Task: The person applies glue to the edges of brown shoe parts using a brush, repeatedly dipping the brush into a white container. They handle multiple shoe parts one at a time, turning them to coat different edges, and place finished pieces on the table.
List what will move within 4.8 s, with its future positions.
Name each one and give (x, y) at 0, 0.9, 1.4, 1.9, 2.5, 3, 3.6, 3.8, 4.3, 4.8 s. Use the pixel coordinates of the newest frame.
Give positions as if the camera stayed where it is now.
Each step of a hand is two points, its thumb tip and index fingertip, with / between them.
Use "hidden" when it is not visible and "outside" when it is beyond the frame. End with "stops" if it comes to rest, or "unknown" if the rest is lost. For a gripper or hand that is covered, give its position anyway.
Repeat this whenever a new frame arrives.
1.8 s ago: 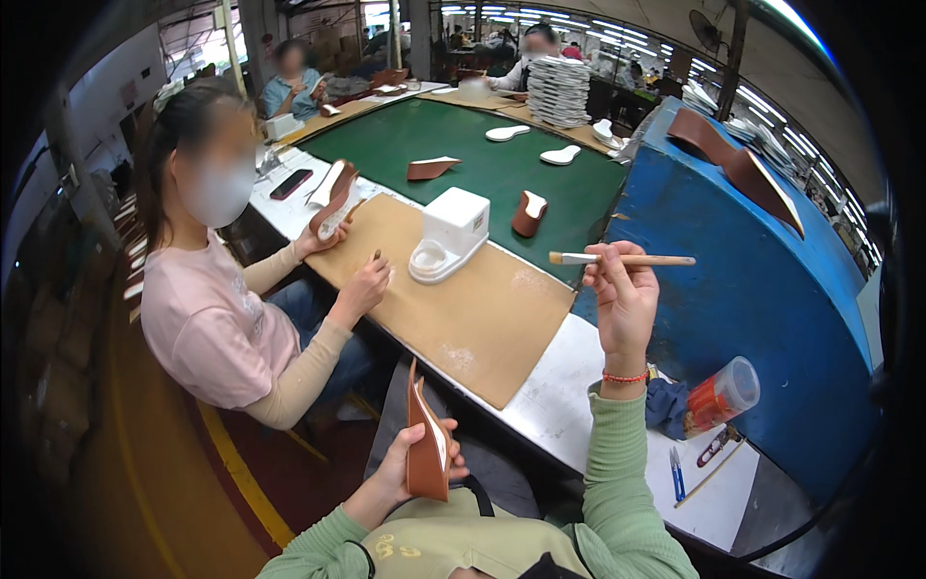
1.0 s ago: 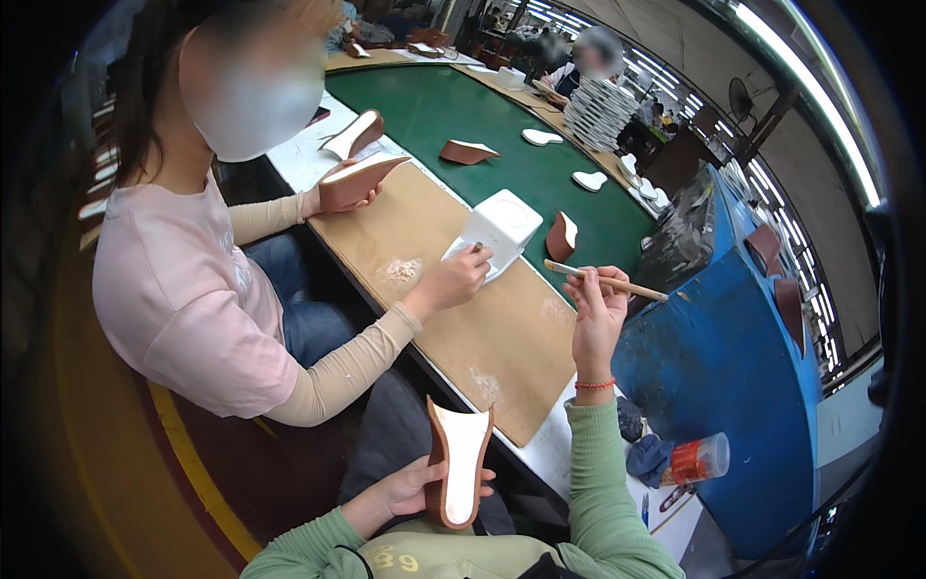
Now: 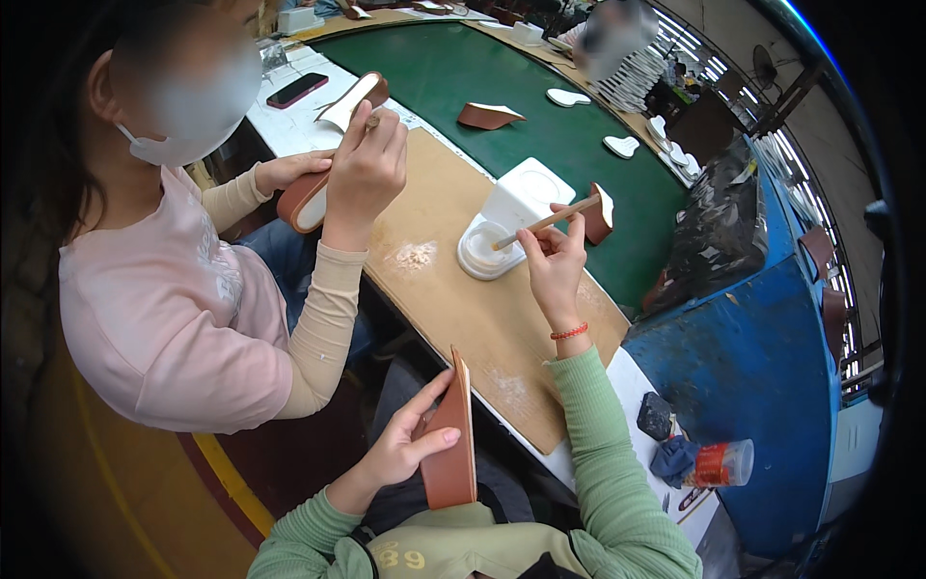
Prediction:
wooden-handled glue brush: (547, 221) (532, 216) (665, 347) (702, 439) (710, 437) (714, 467) (701, 500) (699, 501) (692, 496) (685, 511)
brown wedge shoe heel: (451, 439) (435, 443) (501, 495) (546, 528) (548, 541) (539, 523) (541, 519) (542, 518) (543, 515) (543, 509)
left hand: (458, 432)/(457, 374) (435, 431)/(425, 369) (500, 486)/(505, 397) (542, 518)/(575, 444) (548, 543)/(596, 489) (538, 521)/(567, 452) unknown
right hand: (523, 230)/(552, 210) (515, 229)/(535, 205) (647, 366)/(671, 308) (671, 462)/(723, 386) (701, 453)/(730, 365) (681, 475)/(755, 404) (635, 512)/(736, 462) (640, 517)/(743, 459) (638, 511)/(740, 454) (623, 527)/(729, 481)

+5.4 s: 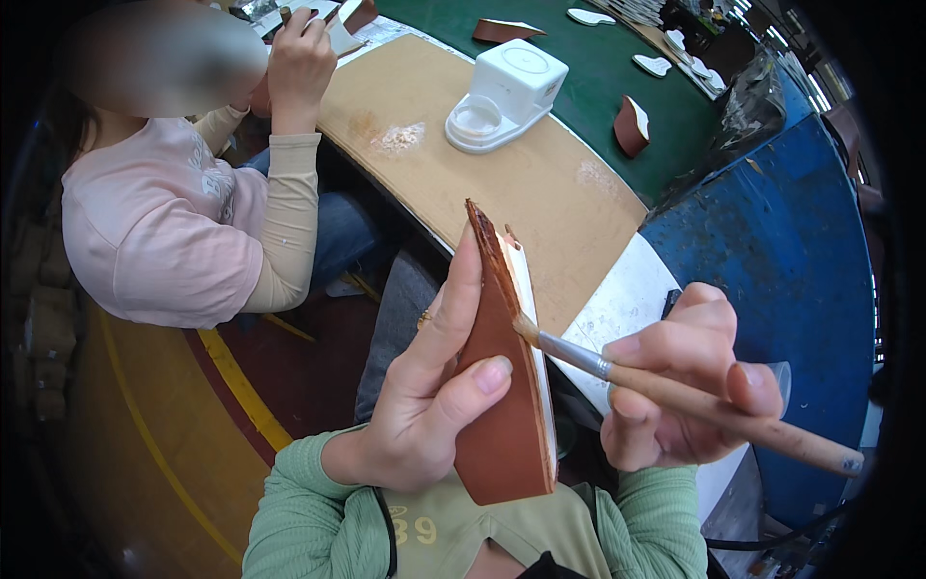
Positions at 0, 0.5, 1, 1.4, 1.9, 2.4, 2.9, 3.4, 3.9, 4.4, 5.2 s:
wooden-handled glue brush: (689, 401) (691, 367) (676, 396) (677, 382) (568, 92) (517, 90) (522, 91) (652, 194) (700, 286) (711, 259) (713, 262)
brown wedge shoe heel: (503, 369) (491, 355) (478, 340) (461, 322) (442, 310) (435, 296) (428, 292) (427, 266) (447, 286) (455, 291) (462, 286)
right hand: (589, 424)/(747, 355) (609, 403)/(767, 306) (582, 417)/(730, 343) (566, 393)/(683, 315) (548, 95)/(558, 85) (498, 104)/(514, 88) (502, 99)/(521, 84) (633, 208)/(684, 114) (658, 307)/(727, 163) (668, 287)/(753, 139) (674, 280)/(745, 149)

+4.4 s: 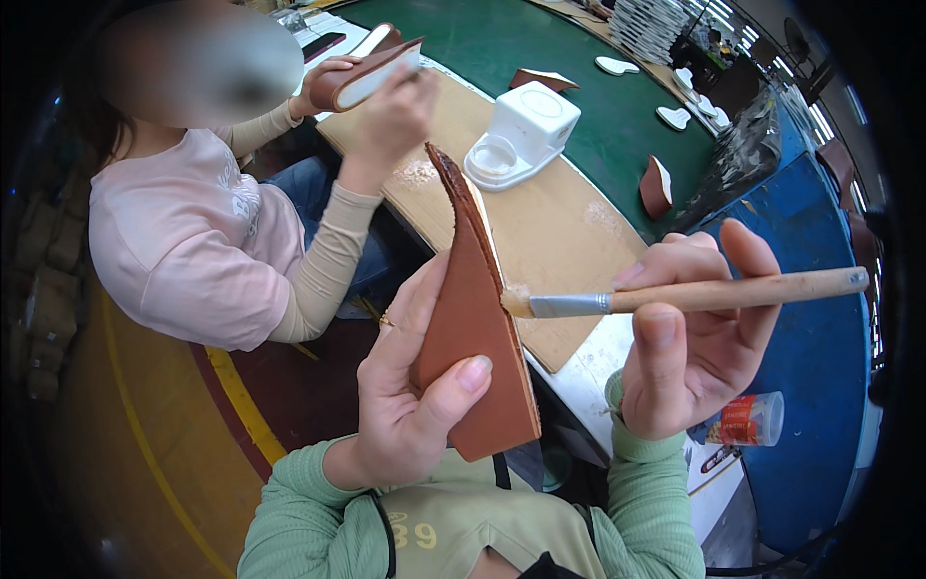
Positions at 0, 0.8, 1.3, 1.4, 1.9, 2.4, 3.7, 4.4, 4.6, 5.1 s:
wooden-handled glue brush: (689, 297) (692, 299) (693, 316) (693, 320) (692, 340) (697, 359) (697, 333) (702, 383) (701, 402) (699, 363)
brown wedge shoe heel: (475, 318) (480, 315) (481, 314) (479, 313) (472, 307) (465, 300) (486, 300) (484, 294) (485, 294) (488, 302)
left hand: (477, 366)/(457, 266) (481, 363)/(458, 267) (481, 359)/(459, 264) (479, 357)/(457, 261) (471, 349)/(439, 255) (463, 336)/(435, 241) (486, 334)/(450, 233) (480, 314)/(444, 224) (477, 303)/(449, 222) (477, 290)/(460, 228)
right hand: (652, 319)/(732, 196) (658, 313)/(726, 203) (651, 331)/(721, 223) (648, 332)/(718, 225) (622, 383)/(716, 264) (638, 398)/(730, 289) (644, 359)/(728, 260) (622, 412)/(724, 334) (622, 418)/(725, 362) (637, 390)/(737, 306)

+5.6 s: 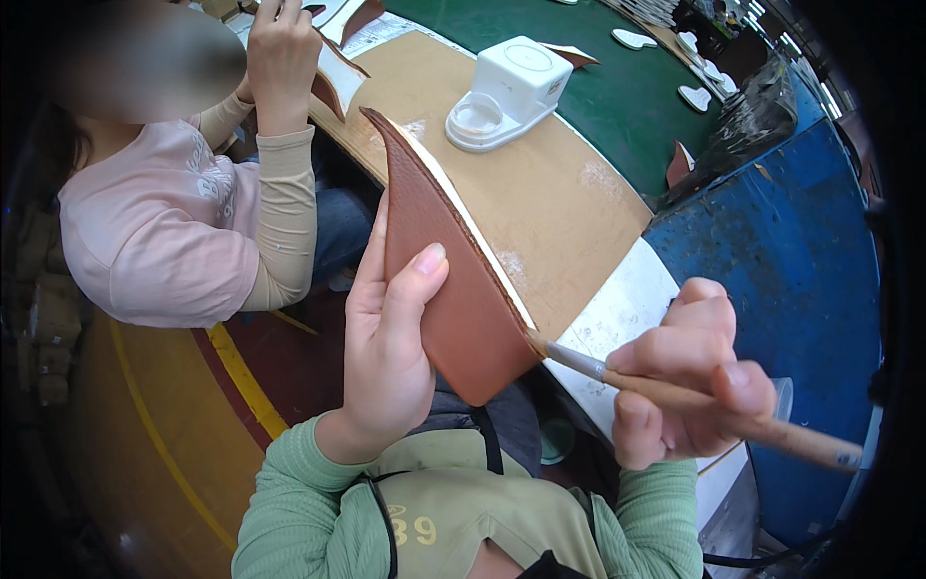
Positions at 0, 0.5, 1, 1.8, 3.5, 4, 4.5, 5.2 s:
wooden-handled glue brush: (694, 407) (666, 443) (559, 85) (522, 79) (759, 339) (766, 378) (766, 435) (781, 400)
brown wedge shoe heel: (450, 272) (470, 285) (455, 284) (420, 266) (502, 293) (499, 281) (493, 297) (499, 311)
left hand: (434, 254)/(423, 184) (437, 245)/(457, 205) (425, 261)/(463, 244) (438, 327)/(394, 230) (525, 402)/(506, 377) (524, 389)/(499, 354) (524, 376)/(489, 308) (520, 372)/(482, 283)
right hand: (597, 409)/(729, 359) (587, 429)/(698, 433) (537, 90)/(557, 71) (501, 92)/(518, 74) (757, 356)/(801, 240) (750, 394)/(820, 268) (720, 460)/(859, 369) (743, 437)/(850, 298)

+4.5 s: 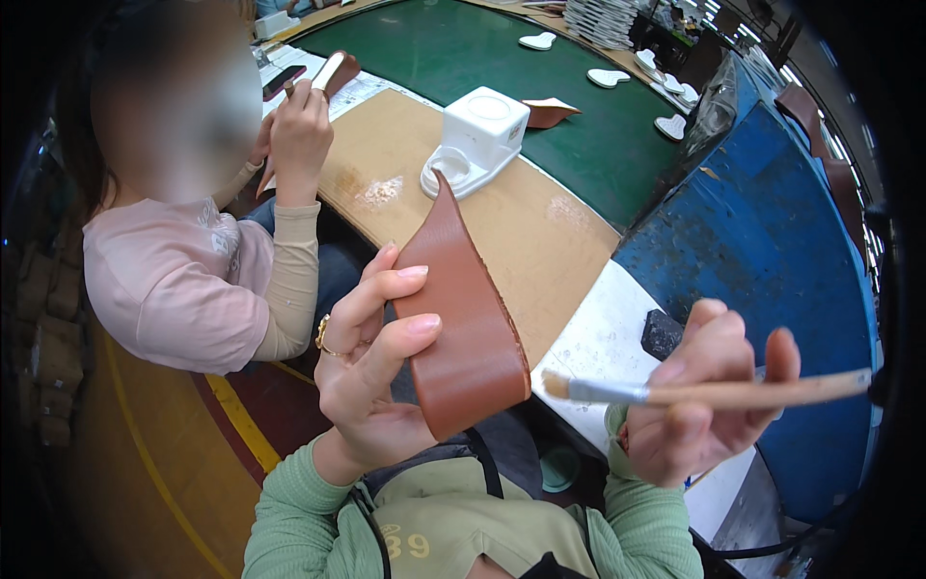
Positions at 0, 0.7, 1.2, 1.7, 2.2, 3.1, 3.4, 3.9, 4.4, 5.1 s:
wooden-handled glue brush: (709, 394) (714, 358) (712, 409) (707, 365) (698, 393) (689, 321) (680, 322) (646, 359) (630, 390) (630, 357)
brown wedge shoe heel: (457, 318) (463, 329) (462, 340) (463, 345) (456, 336) (455, 326) (453, 324) (448, 319) stops
left hand: (496, 386)/(449, 323) (491, 382)/(443, 305) (481, 372)/(425, 283) (486, 384)/(424, 283) (483, 393)/(430, 271) (481, 388)/(430, 265) (477, 384)/(428, 265) (473, 373)/(435, 270) (464, 356)/(439, 276) (454, 344)/(438, 268)
right hand: (666, 423)/(804, 314) (679, 396)/(775, 253) (628, 423)/(801, 342) (653, 417)/(782, 276) (624, 414)/(788, 340) (644, 364)/(766, 243) (622, 368)/(745, 233) (573, 400)/(732, 311) (550, 411)/(699, 346) (541, 353)/(676, 320)

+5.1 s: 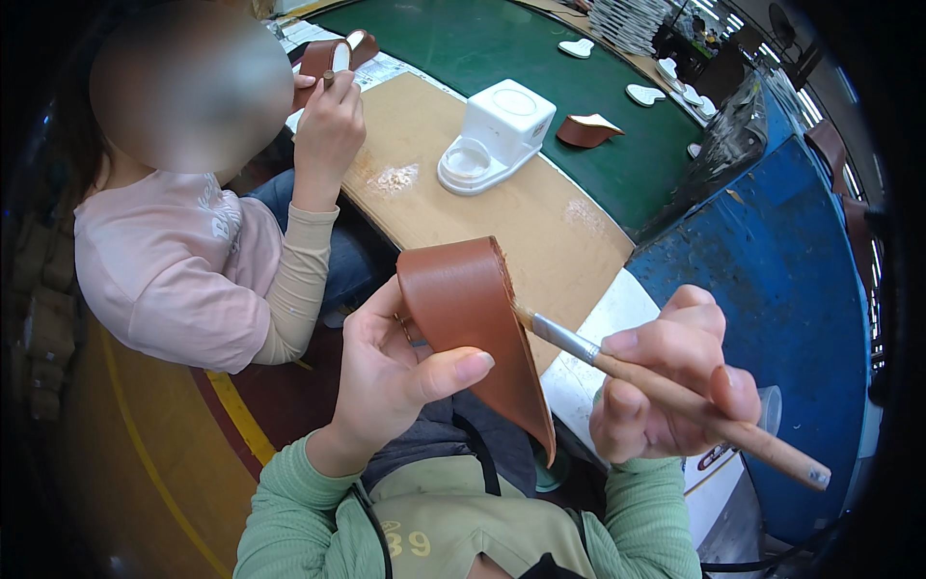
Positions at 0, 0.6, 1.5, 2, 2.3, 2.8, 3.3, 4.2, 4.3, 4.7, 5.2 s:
wooden-handled glue brush: (671, 395) (655, 416) (513, 136) (518, 134) (505, 148) (647, 280) (689, 321) (678, 356) (678, 359) (679, 374) (702, 398)
brown wedge shoe heel: (473, 327) (467, 319) (428, 327) (416, 331) (396, 320) (408, 305) (424, 318) (414, 307) (412, 306) (406, 297) (400, 289)
left hand: (483, 360)/(465, 274) (474, 346)/(457, 262) (401, 320)/(432, 306) (393, 326)/(424, 307) (386, 340)/(387, 275) (426, 377)/(375, 248) (452, 401)/(382, 252) (445, 384)/(377, 254) (445, 384)/(377, 254) (436, 374)/(362, 244) (426, 362)/(355, 237)
right hand: (576, 379)/(724, 370) (563, 392)/(686, 402) (492, 145)/(512, 131) (497, 139)/(519, 126) (497, 139)/(511, 135) (614, 295)/(713, 182) (663, 341)/(759, 205) (616, 385)/(732, 261) (612, 394)/(732, 272) (602, 386)/(719, 311) (636, 420)/(767, 332)

